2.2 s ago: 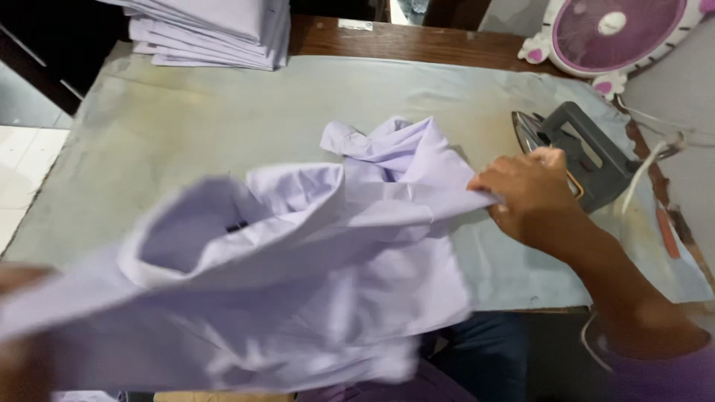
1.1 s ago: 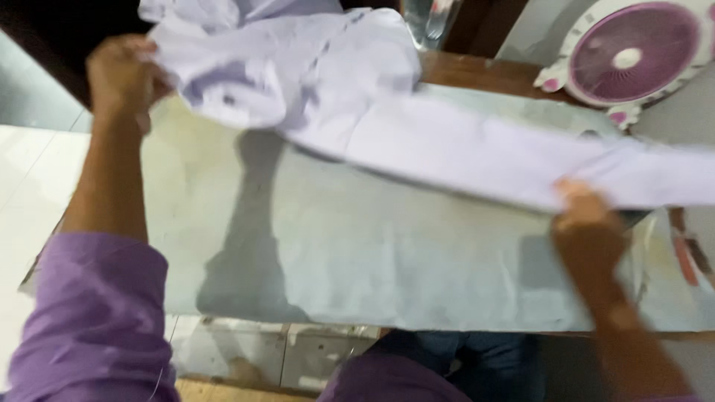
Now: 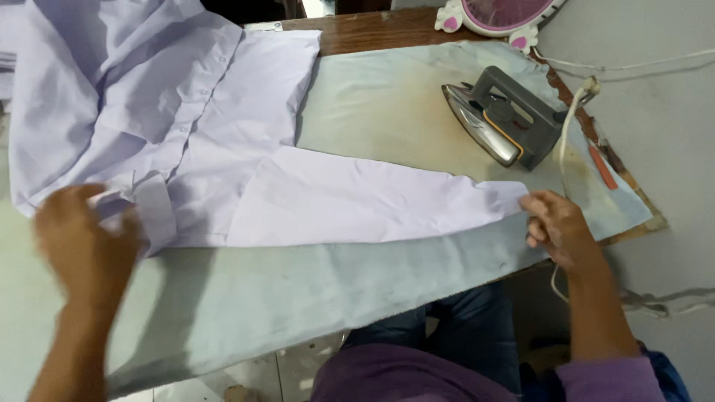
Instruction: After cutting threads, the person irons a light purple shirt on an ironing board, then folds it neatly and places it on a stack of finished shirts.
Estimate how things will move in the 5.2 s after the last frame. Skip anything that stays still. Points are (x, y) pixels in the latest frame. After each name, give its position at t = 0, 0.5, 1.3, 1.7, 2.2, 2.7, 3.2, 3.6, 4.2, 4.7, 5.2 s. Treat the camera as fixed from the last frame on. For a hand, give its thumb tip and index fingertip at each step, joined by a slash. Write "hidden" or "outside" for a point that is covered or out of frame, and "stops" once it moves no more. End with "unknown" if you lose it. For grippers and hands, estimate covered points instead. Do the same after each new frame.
light purple long-sleeved shirt: (195, 128) (201, 117) (215, 128) (215, 128) (215, 128) (209, 141) (217, 138) (212, 134) (225, 135) (231, 138) (222, 143)
gray and chrome electric iron: (505, 117) (505, 117) (505, 117) (497, 111) (408, 191) (369, 201) (298, 221) (283, 232) (267, 232) (284, 218) (339, 193)
left hand: (129, 210)/(108, 193) (367, 209)/(356, 176) (421, 246)/(423, 208) (404, 239)/(405, 223) (290, 238)/(275, 207) (207, 221)/(178, 218) (166, 225)/(162, 213) (164, 218)/(160, 214) (115, 218)/(119, 220) (122, 217)/(126, 219) (129, 219)/(131, 226)
right hand: (524, 202)/(522, 209) (513, 185)/(514, 196) (511, 122)/(519, 116) (470, 80)/(495, 88) (389, 189)/(408, 167) (337, 203)/(360, 182) (257, 229)/(279, 204) (245, 248)/(265, 221) (225, 241)/(252, 211) (243, 222)/(267, 192) (308, 195)/(334, 172)

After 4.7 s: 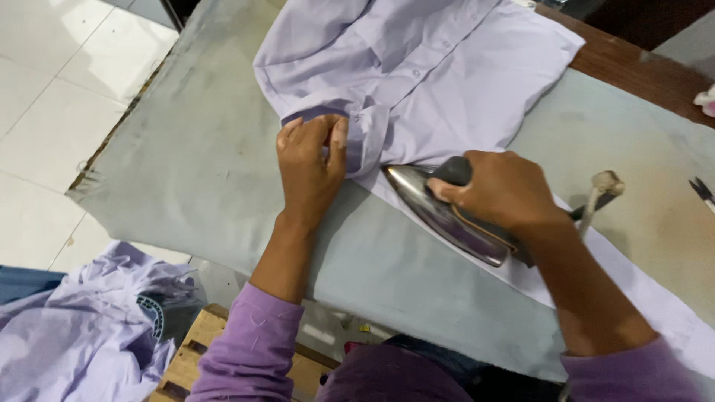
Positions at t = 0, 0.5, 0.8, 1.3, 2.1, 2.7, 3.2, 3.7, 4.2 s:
light purple long-sleeved shirt: (419, 95) (406, 93) (405, 92) (410, 81) stops
gray and chrome electric iron: (458, 212) (518, 220) (552, 228) (591, 267) (680, 333) outside (711, 324) outside (712, 323)
left hand: (347, 128)/(345, 131) (350, 134)/(345, 140) (348, 134)/(348, 139) (438, 167)/(444, 156) (540, 236)/(540, 203) (540, 238)/(536, 205) (534, 237)/(539, 204) stops
right hand: (436, 198)/(464, 180) (501, 208)/(532, 199) (531, 204)/(565, 210) (575, 240)/(598, 244) (661, 284)/(697, 293) (705, 293)/outside (712, 336)/outside (714, 329)/outside (705, 310)/outside

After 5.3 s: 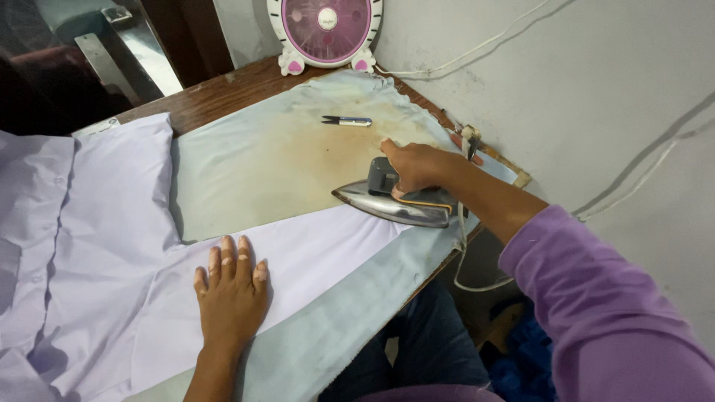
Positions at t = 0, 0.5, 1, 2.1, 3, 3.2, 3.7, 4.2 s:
light purple long-sleeved shirt: (95, 246) (95, 246) (95, 246) (95, 246) (77, 279) (71, 276) (67, 263) (68, 277)
gray and chrome electric iron: (400, 199) (400, 199) (399, 199) (350, 234) (212, 278) (239, 335) (410, 199) (400, 159)
left hand: (261, 274)/(244, 246) (262, 274)/(244, 248) (261, 275)/(245, 248) (242, 275)/(229, 251) outside/(80, 397) outside/(80, 399) outside/(85, 393) (148, 371)/(179, 339)
right hand: (401, 205)/(391, 166) (396, 206)/(387, 162) (390, 198)/(389, 159) (337, 245)/(341, 215) (177, 295)/(199, 260) (202, 368)/(225, 319) (379, 180)/(414, 176) (372, 143)/(386, 117)

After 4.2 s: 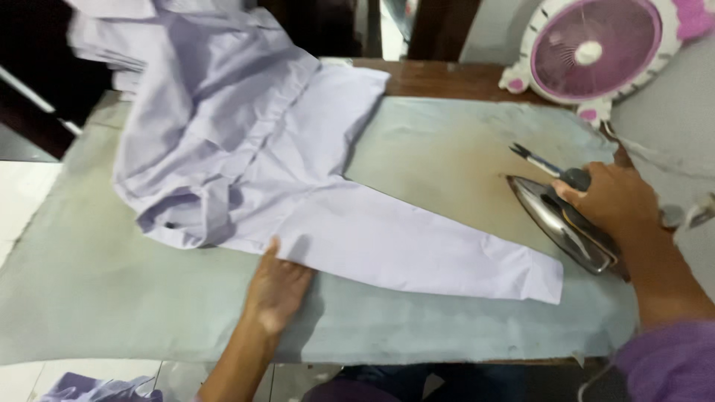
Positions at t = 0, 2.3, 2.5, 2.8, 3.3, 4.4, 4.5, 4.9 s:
light purple long-sleeved shirt: (263, 151) (321, 180) (309, 192) (329, 190) (317, 207) (328, 210) (337, 212) (341, 216)
left hand: (277, 244)/(302, 238) (264, 361)/(247, 338) (187, 373)/outside (147, 373)/outside (217, 319)/(213, 336) (230, 153)/(207, 149) (238, 153)/(222, 154) (239, 141)/(228, 144)
right hand: (553, 189)/(586, 173) (470, 261)/(482, 277) (472, 260)/(480, 268) (480, 259)/(487, 258) (482, 254)/(483, 261) (242, 240)/(249, 194) (253, 232)/(256, 194) (415, 151)/(422, 140)

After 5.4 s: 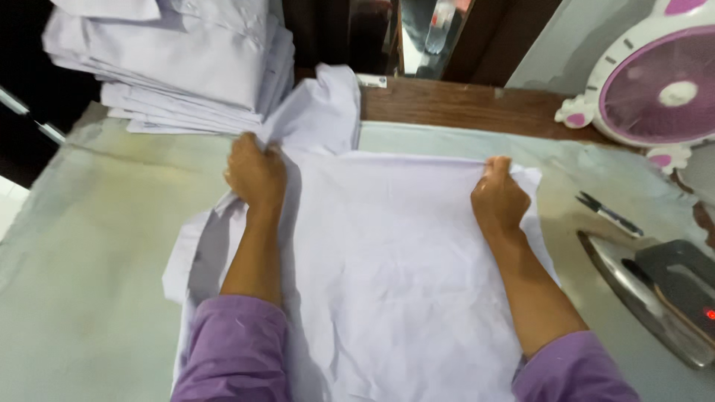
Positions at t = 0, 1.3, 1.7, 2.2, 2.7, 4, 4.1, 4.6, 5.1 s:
light purple long-sleeved shirt: (374, 268) (348, 259) (348, 259) (348, 259) (356, 266) (355, 277) (361, 264) (370, 256) (367, 261)
gray and chrome electric iron: (659, 296) (659, 296) (659, 296) (669, 321) (464, 374) (245, 366) (243, 368) (240, 385) (236, 383)
left hand: (272, 156)/(259, 149) (458, 337)/(458, 291) outside outside outside outside outside outside outside
right hand: (490, 175)/(493, 173) (489, 376)/(527, 346) outside/(711, 301) (658, 280)/(695, 292) (447, 384)/(465, 342) (183, 370)/(237, 321) (179, 377)/(233, 325) (177, 401)/(228, 346) outside/(220, 347)

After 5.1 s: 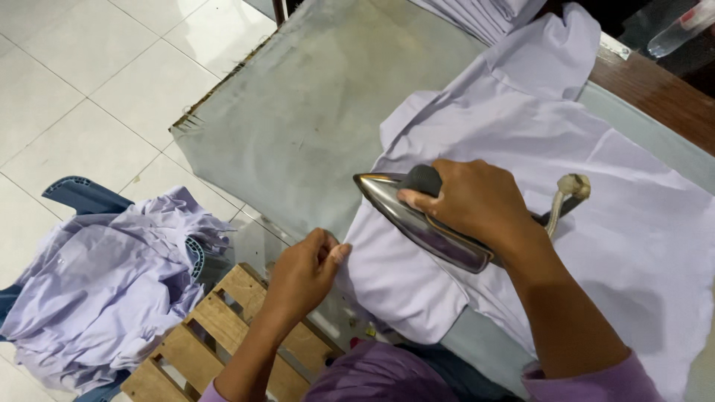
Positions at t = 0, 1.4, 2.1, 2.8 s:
light purple long-sleeved shirt: (531, 201) (492, 222) (505, 200) (504, 201)
gray and chrome electric iron: (428, 219) (558, 186) (496, 95) (518, 97)
left hand: (349, 253)/(337, 261) (446, 75)/(437, 76) (438, 74)/(420, 81) (435, 75)/(419, 82)
right hand: (406, 200)/(438, 186) (541, 167)/(581, 169) (488, 69)/(519, 72) (516, 81)/(546, 75)

